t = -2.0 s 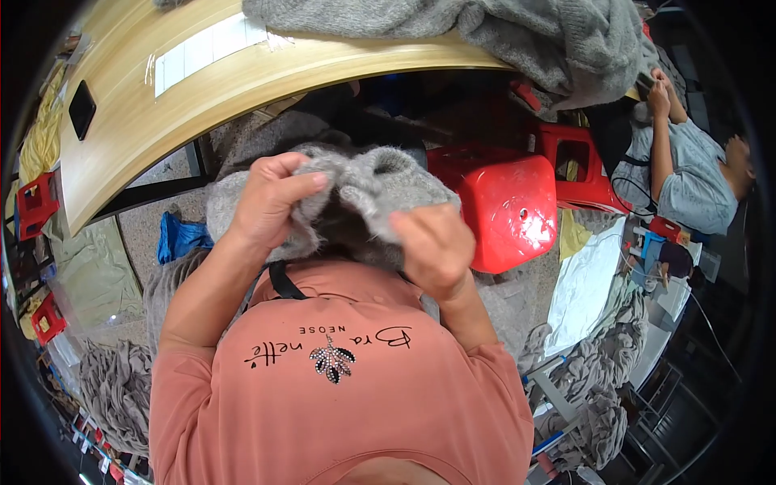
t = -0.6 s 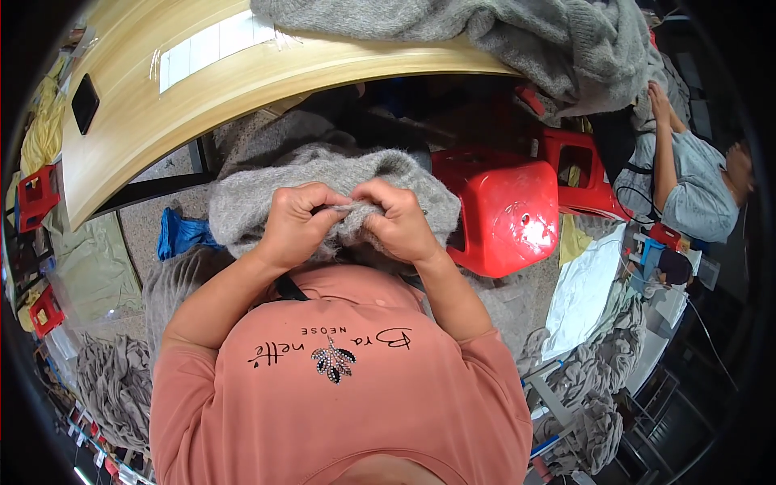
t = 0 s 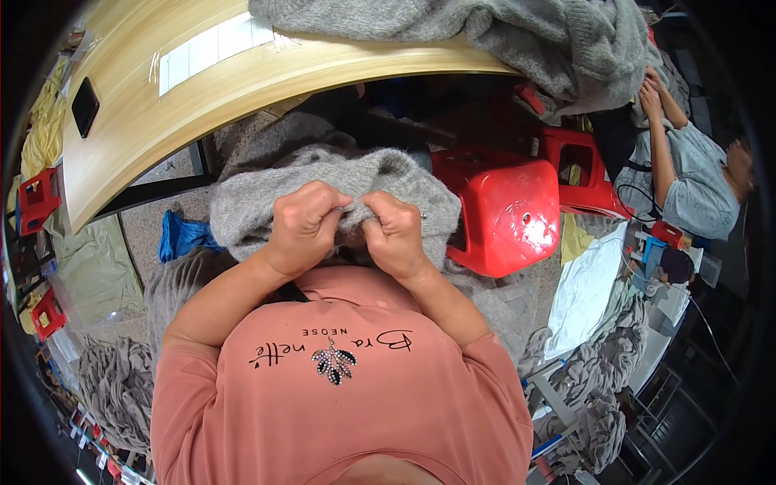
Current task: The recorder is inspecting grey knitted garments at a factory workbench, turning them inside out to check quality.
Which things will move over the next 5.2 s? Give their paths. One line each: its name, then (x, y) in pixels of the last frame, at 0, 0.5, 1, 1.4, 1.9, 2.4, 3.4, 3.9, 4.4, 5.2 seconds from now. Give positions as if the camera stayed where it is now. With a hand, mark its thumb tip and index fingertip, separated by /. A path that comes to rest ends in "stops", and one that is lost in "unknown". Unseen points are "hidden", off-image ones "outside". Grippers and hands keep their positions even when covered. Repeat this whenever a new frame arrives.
left hand: (337, 206)/(345, 201) (330, 197)/(340, 186) (339, 208)/(341, 208) (349, 217)/(347, 220) (319, 181)/(322, 176) (357, 206)/(359, 210) (340, 210)/(347, 201) (339, 205)/(338, 199) (342, 211)/(347, 209) (344, 214)/(343, 211)
right hand: (371, 218)/(359, 204) (383, 205)/(376, 191) (360, 224)/(357, 200) (356, 207)/(358, 200) (429, 201)/(422, 181) (375, 229)/(367, 217) (365, 219)/(358, 205) (370, 212)/(362, 198) (370, 225)/(359, 210) (369, 230)/(365, 219)

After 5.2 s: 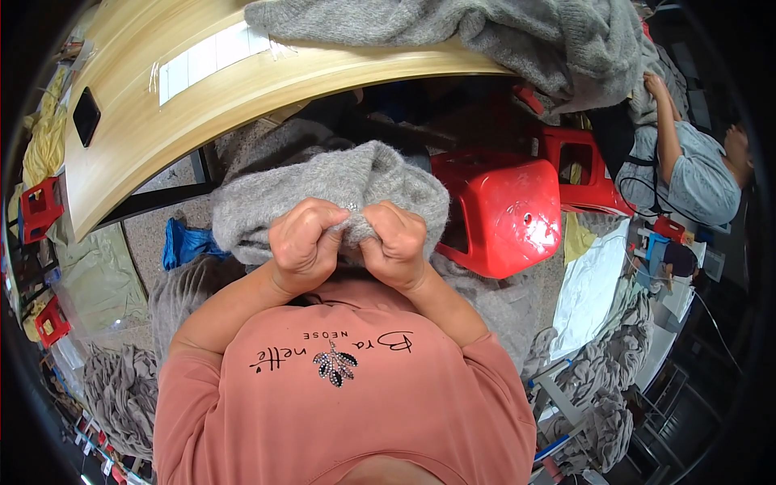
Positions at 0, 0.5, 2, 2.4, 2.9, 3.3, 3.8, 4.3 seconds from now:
left hand: (342, 217)/(341, 214) (316, 199)/(321, 192) (340, 234)/(337, 232) (317, 207)/(314, 208) (357, 221)/(353, 220) (352, 224)/(351, 224) (343, 224)/(340, 220) (342, 224)/(340, 220)
right hand: (368, 232)/(363, 221) (387, 212)/(384, 196) (350, 232)/(343, 229) (398, 211)/(398, 198) (368, 265)/(358, 255) (370, 242)/(361, 229) (369, 233)/(358, 217) (366, 230)/(349, 216)

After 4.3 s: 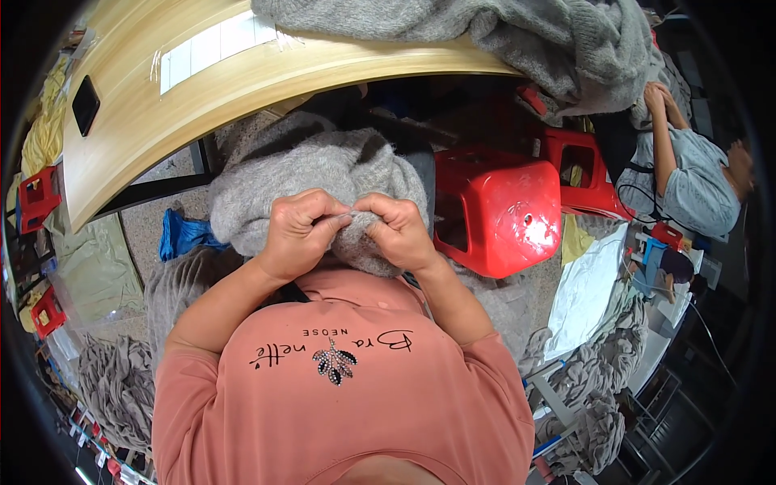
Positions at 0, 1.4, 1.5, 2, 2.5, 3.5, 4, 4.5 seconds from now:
grey fuzzy knitted cardigan: (330, 182) (329, 194) (328, 194) (347, 210) (334, 137) (352, 163) (422, 189) (537, 349)
left hand: (345, 220)/(344, 216) (269, 226)/(266, 225) (282, 243)/(274, 242) (359, 193)/(350, 180) outside (351, 117)/(339, 77) (504, 160)/(482, 168) (514, 403)/(511, 388)
right hand: (368, 227)/(352, 212) (445, 219)/(440, 203) (444, 219)/(441, 206) (437, 249)/(428, 240) (452, 220)/(449, 215) (416, 187)/(391, 164) (277, 272)/(256, 241) (539, 323)/(546, 306)

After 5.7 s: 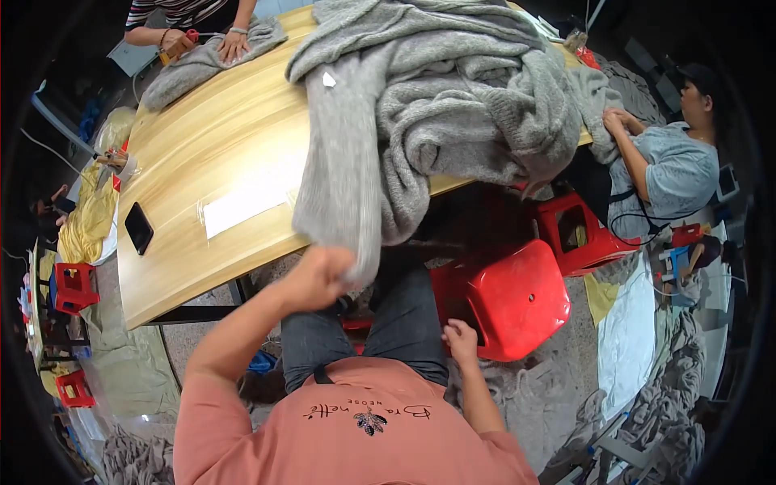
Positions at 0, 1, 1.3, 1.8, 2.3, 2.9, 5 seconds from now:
grey fuzzy knitted cardigan: (346, 145) (352, 100) (340, 92) (175, 289) (258, 390) (300, 318) (150, 310)
left hand: (347, 280)/(343, 276) (333, 95)/(318, 58) (291, 40)/(302, 33) (206, 246)/(193, 231) (183, 355)/(201, 344) (354, 327)/(366, 282) unknown
right hand: (446, 328)/(446, 322) (423, 236)/(459, 192) (395, 175)/(404, 154) (338, 226)/(344, 167) (516, 267)/(512, 265) (364, 323)/(355, 320) (284, 333)/(274, 303)

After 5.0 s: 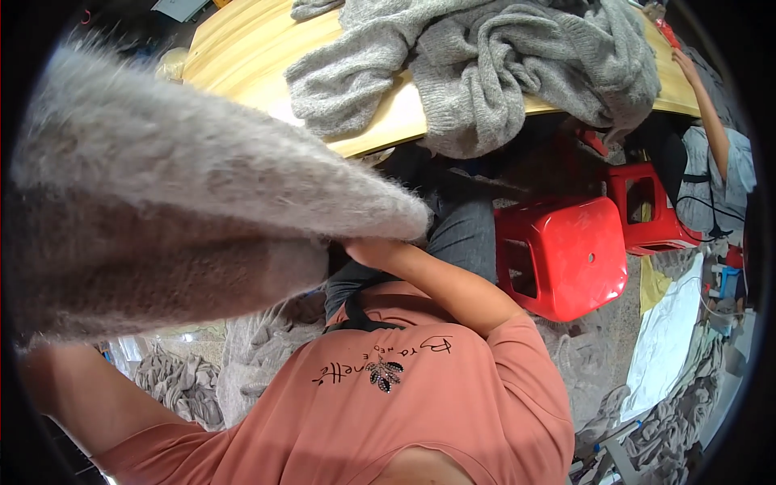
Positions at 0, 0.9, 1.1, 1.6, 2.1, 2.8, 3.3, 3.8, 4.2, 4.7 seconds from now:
grey fuzzy knitted cardigan: (194, 212) (355, 209) (405, 229) (401, 219) (395, 221) (385, 212) (386, 210) (388, 211) (387, 210) (399, 220)
right hand: (334, 243)/(328, 209) (591, 217)/(585, 218) (432, 235)/(433, 239) (447, 255)/(449, 243) (413, 299)/(399, 295) (399, 255)/(391, 246) (404, 244)/(396, 235) (404, 243)/(400, 232) (402, 226)/(401, 220) (466, 224)/(462, 210)

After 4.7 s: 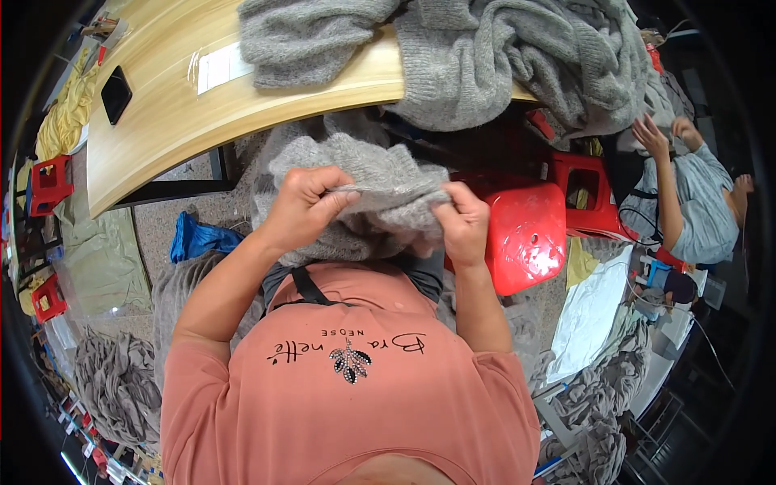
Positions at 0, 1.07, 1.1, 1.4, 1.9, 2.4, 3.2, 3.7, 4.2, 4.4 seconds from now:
grey fuzzy knitted cardigan: (358, 194) (364, 193) (364, 194) (366, 195) (363, 180) (358, 179) stops
left hand: (352, 201)/(349, 199) (328, 178)/(324, 181) (325, 174)/(322, 177) (337, 185)/(335, 176) (378, 220)/(378, 218) (372, 220)/(373, 220) (367, 222)/(366, 219) (357, 227)/(358, 222) (348, 220)/(350, 212) (350, 217)/(351, 211)
right hand: (434, 207)/(432, 191) (400, 228)/(398, 215) (399, 235)/(395, 223) (424, 213)/(414, 200) (393, 239)/(384, 228) (383, 241)/(385, 232) (377, 245)/(376, 237) (379, 230)/(372, 222) (374, 223)/(364, 205) (378, 227)/(369, 214)

